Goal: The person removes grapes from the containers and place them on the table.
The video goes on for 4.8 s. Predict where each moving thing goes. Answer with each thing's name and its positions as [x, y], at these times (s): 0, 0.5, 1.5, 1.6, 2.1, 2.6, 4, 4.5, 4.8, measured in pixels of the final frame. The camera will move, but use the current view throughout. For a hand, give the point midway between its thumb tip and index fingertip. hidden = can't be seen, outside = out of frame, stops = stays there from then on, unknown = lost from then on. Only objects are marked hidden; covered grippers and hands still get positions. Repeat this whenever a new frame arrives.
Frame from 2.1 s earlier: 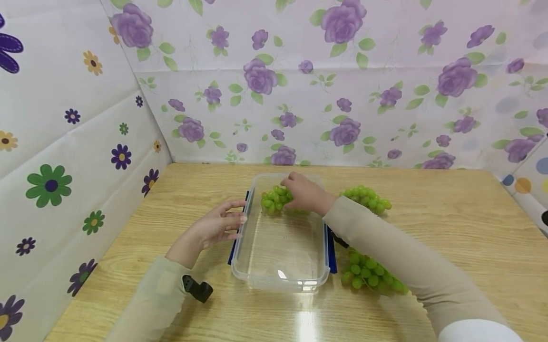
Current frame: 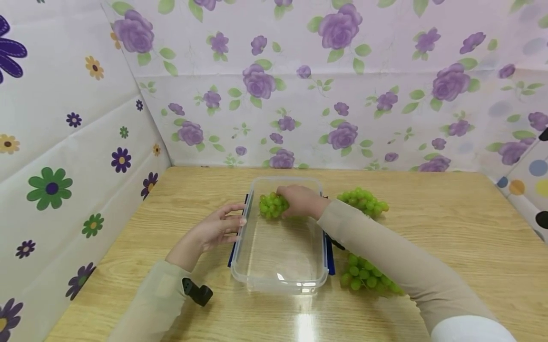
bunch of green grapes: [277, 206] [278, 207] [281, 209] [281, 209] [282, 209] [282, 209] [284, 207] [287, 205] [291, 204]
right hand: [277, 205] [277, 206] [279, 207] [279, 207] [279, 207] [281, 207] [286, 206] [289, 204] [294, 202]

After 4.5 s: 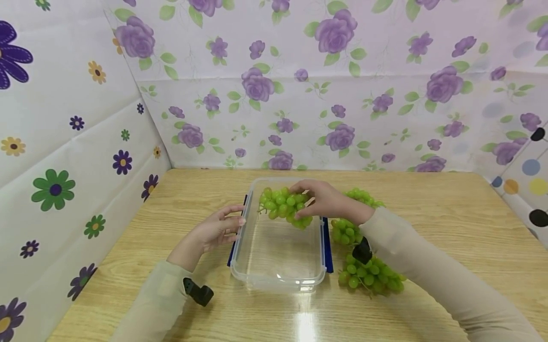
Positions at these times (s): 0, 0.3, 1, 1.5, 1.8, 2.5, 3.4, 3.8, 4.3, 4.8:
bunch of green grapes: [285, 205] [289, 204] [293, 200] [301, 201] [308, 200] [314, 199] [335, 196] [347, 196] [355, 202] [368, 207]
right hand: [288, 204] [292, 202] [296, 199] [306, 201] [314, 201] [320, 201] [341, 198] [350, 197] [358, 202] [370, 207]

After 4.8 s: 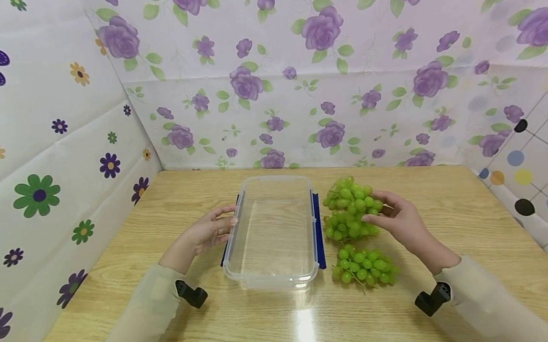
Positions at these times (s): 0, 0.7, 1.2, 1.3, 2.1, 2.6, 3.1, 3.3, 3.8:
bunch of green grapes: [358, 203] [372, 210] [381, 214] [383, 216] [394, 222] [400, 225] [405, 227] [406, 228] [408, 232]
right hand: [361, 202] [378, 207] [388, 213] [388, 215] [397, 220] [404, 222] [410, 223] stops

